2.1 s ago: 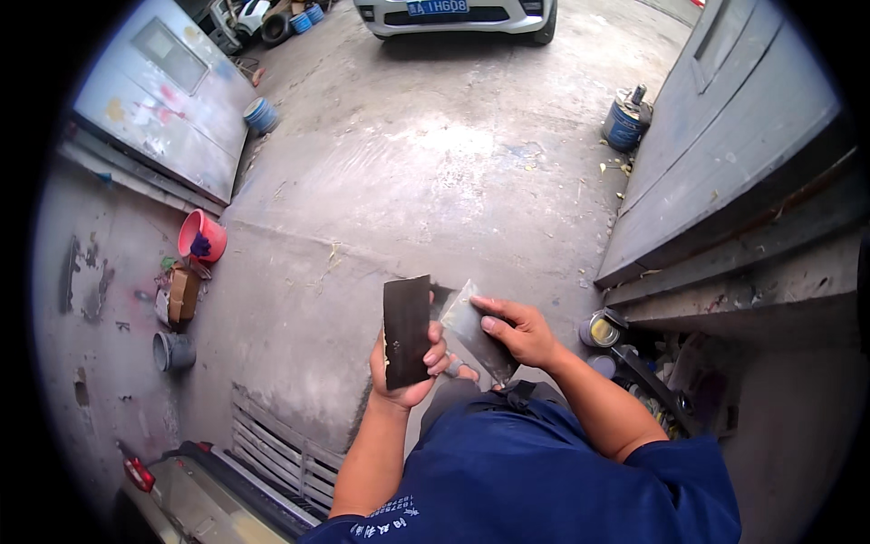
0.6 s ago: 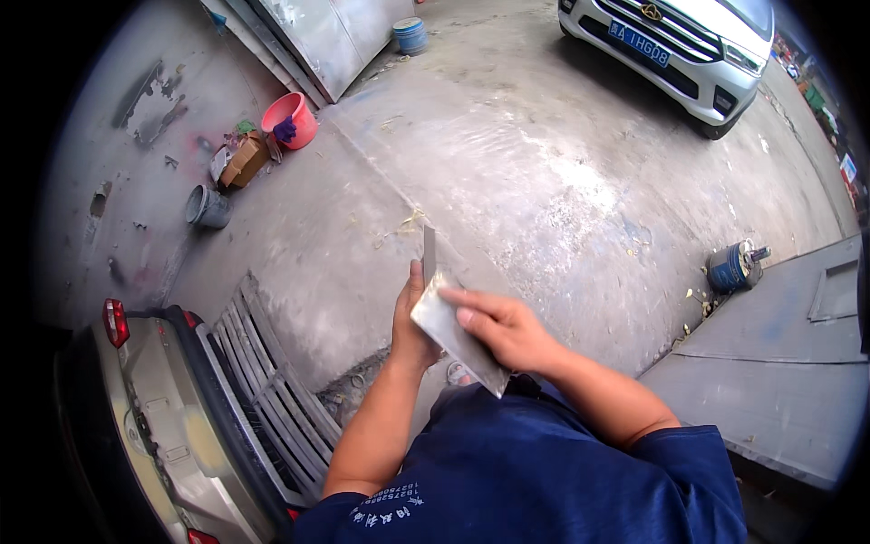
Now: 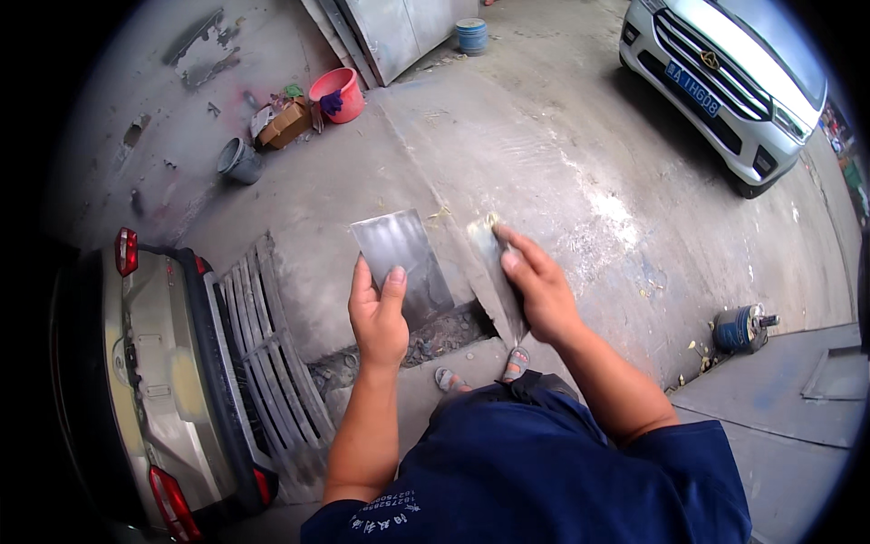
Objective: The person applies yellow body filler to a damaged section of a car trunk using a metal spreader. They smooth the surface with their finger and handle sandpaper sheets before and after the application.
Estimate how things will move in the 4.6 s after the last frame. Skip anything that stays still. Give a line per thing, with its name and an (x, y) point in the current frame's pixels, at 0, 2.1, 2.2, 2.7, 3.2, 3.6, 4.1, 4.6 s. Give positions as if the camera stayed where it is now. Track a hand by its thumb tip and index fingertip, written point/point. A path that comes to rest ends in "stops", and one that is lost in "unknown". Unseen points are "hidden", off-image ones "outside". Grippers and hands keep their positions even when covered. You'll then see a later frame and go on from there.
dark metal spreader: (405, 268) (325, 255) (326, 262) (340, 269) (331, 296) (325, 296) (331, 291) (329, 313)
shiny silver metal spreader: (498, 279) (371, 313) (370, 337) (365, 286) (366, 284) (384, 297) (379, 328) (372, 308)
left hand: (397, 271)/(386, 237) (302, 331)/(343, 260) (299, 335)/(340, 257) (300, 307)/(331, 256) (319, 293)/(335, 257) (304, 298)/(316, 263) (323, 311)/(320, 273) (319, 318)/(320, 278)
right hand: (503, 255)/(492, 228) (375, 297)/(351, 277) (369, 312)/(346, 293) (364, 266)/(337, 246) (380, 270)/(351, 248) (396, 290)/(364, 269) (381, 306)/(357, 289) (381, 295)/(358, 277)

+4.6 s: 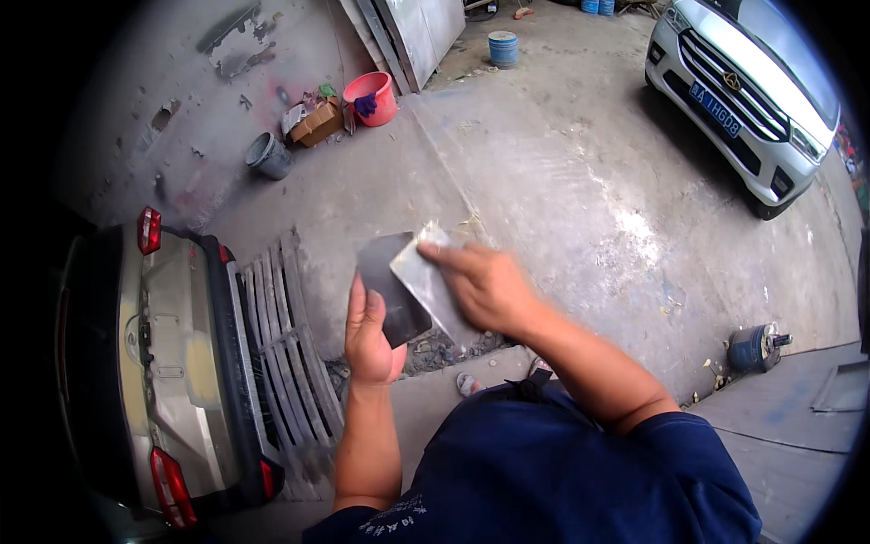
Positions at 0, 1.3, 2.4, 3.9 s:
dark metal spreader: (390, 290) (359, 266) (376, 275) (375, 283)
shiny silver metal spreader: (438, 287) (422, 329) (433, 291) (457, 310)
left hand: (381, 293)/(383, 255) (348, 286)/(348, 255) (364, 292)/(366, 257) (358, 270)/(373, 266)
right hand: (448, 275)/(426, 255) (424, 301)/(404, 286) (441, 268)/(420, 252) (466, 305)/(452, 280)

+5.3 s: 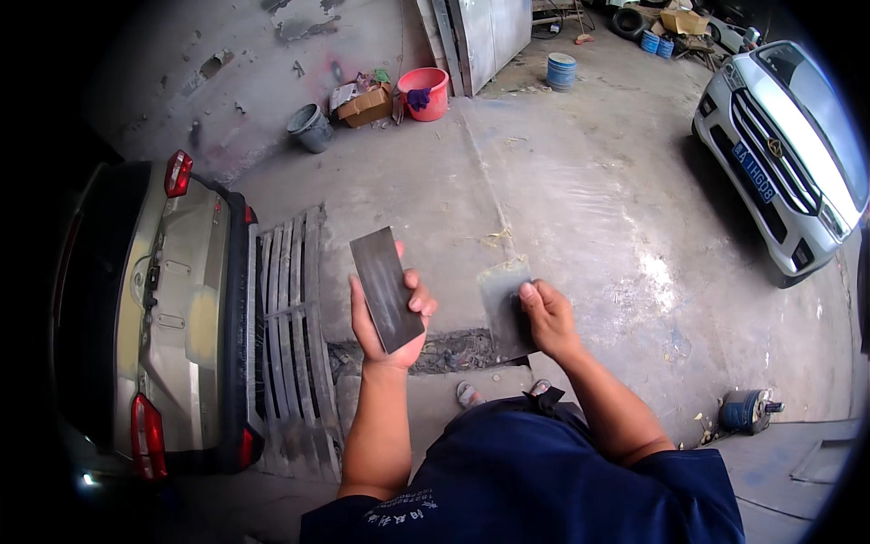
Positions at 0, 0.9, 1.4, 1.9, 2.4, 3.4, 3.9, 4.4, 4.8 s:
dark metal spreader: (386, 290) (445, 300) (477, 305) (471, 308) (464, 292) (454, 284) (480, 293) (477, 285) (469, 312)
shiny silver metal spreader: (508, 310) (527, 254) (527, 272) (532, 279) (501, 308) (539, 297) (551, 287) (580, 273) (556, 305)
left hand: (368, 279)/(401, 247) (419, 308)/(454, 268) (474, 334)/(463, 266) (462, 298)/(461, 283) (462, 293)/(451, 280) (448, 279)/(443, 261) (471, 281)/(468, 259) (473, 276)/(466, 270) (469, 274)/(477, 295)
right hand: (520, 291)/(523, 305) (536, 245)/(547, 223) (532, 276)/(514, 244) (535, 289)/(537, 262) (523, 328)/(503, 304) (548, 309)/(547, 286) (549, 272)/(556, 291) (575, 256)/(595, 263) (555, 300)/(573, 299)

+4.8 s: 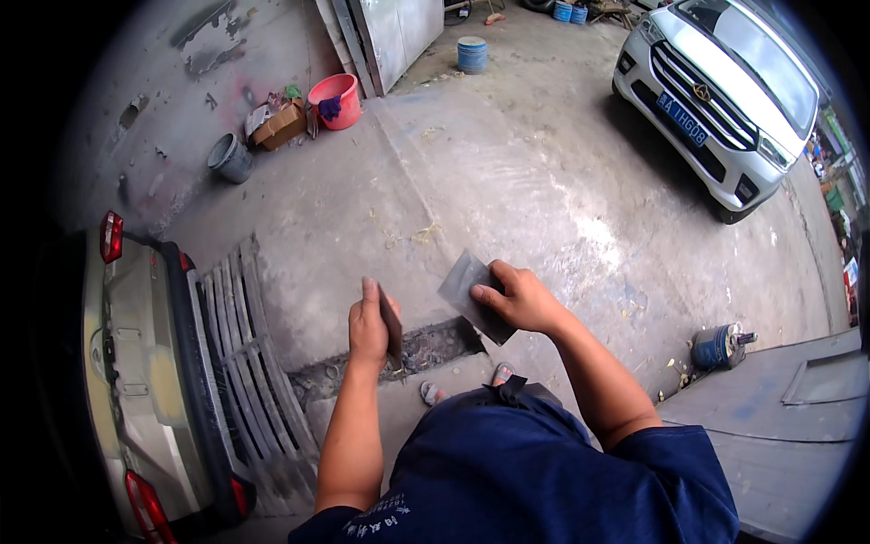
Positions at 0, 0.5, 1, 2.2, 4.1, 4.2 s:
dark metal spreader: (390, 324) (450, 342) (434, 395) (249, 383) (145, 293) (146, 293)
shiny silver metal spreader: (477, 296) (496, 331) (465, 338) (291, 338) (144, 259) (146, 268)
left hand: (381, 286)/(395, 304) (458, 296)/(459, 301) (428, 352)/(429, 356) (240, 383)/(234, 375) (140, 291)/(136, 309) (143, 293)/(137, 312)
right hand: (475, 292)/(495, 286) (483, 324)/(501, 310) (456, 329)/(475, 321) (282, 332)/(283, 307) (141, 259)/(138, 264) (144, 267)/(143, 271)

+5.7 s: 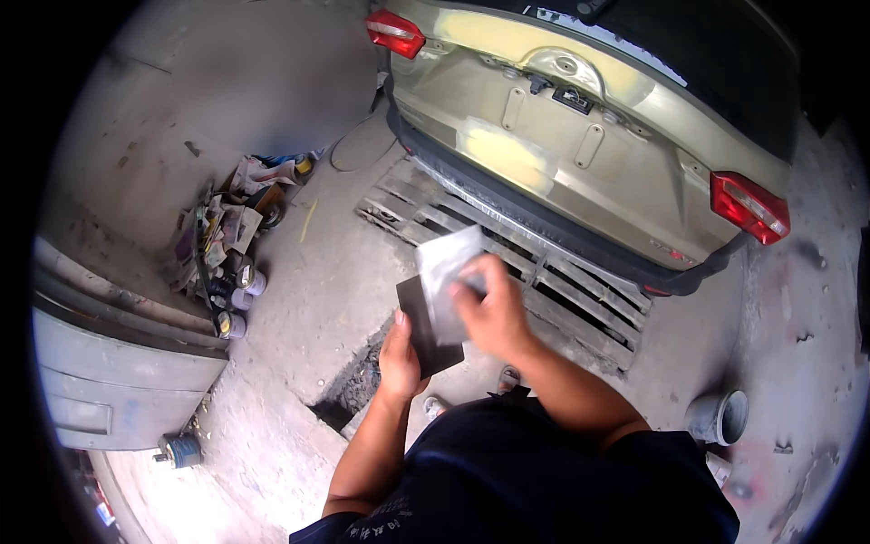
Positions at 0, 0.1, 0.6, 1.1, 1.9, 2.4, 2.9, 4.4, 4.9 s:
dark metal spreader: (428, 330) (432, 331) (440, 338) (441, 344) (436, 329) (431, 335) (421, 309) (347, 359) (384, 394)
shiny silver metal spreader: (450, 284) (456, 278) (453, 282) (475, 260) (471, 328) (489, 289) (452, 319) (393, 306) (430, 370)
left hand: (399, 311)/(434, 296) (403, 311)/(441, 299) (404, 314)/(445, 307) (436, 336)/(447, 325) (430, 321)/(429, 319) (422, 327)/(426, 316) (430, 312)/(420, 296) (339, 358)/(338, 347) (393, 352)/(391, 338)
right hand: (454, 287)/(466, 273) (461, 280)/(472, 266) (456, 287)/(467, 271) (476, 270)/(489, 269) (456, 315)/(465, 316) (491, 284)/(494, 282) (462, 330)/(452, 304) (386, 284)/(413, 287) (419, 368)/(434, 352)

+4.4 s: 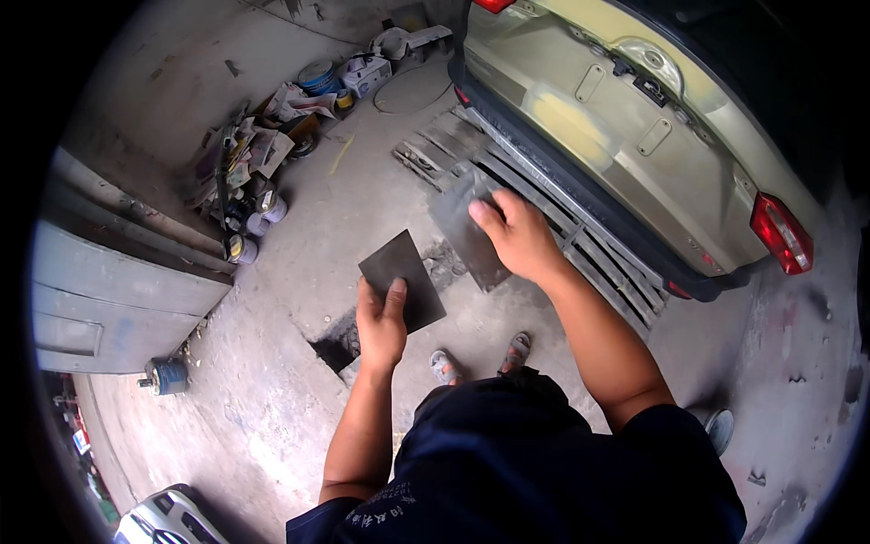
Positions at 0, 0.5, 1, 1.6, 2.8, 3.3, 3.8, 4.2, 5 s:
dark metal spreader: (404, 282) (437, 327) (526, 288) (542, 274) (516, 257) (511, 268) (515, 268) (539, 287) (561, 296)
shiny silver metal spreader: (472, 231) (488, 309) (574, 266) (587, 228) (579, 221) (570, 220) (544, 246) (573, 248) (586, 253)
left hand: (396, 278)/(395, 268) (456, 282)/(454, 268) (538, 251)/(533, 262) (539, 230)/(538, 254) (512, 224)/(515, 243) (500, 225)/(511, 241) (519, 244)/(521, 257) (554, 244)/(555, 255) (563, 253)/(563, 267)
right hand: (473, 206)/(495, 218) (477, 305)/(494, 292) (568, 255)/(574, 254) (586, 217)/(588, 222) (580, 217)/(582, 220) (569, 212)/(577, 220) (563, 205)/(525, 205) (600, 207)/(549, 201) (603, 211)/(570, 212)

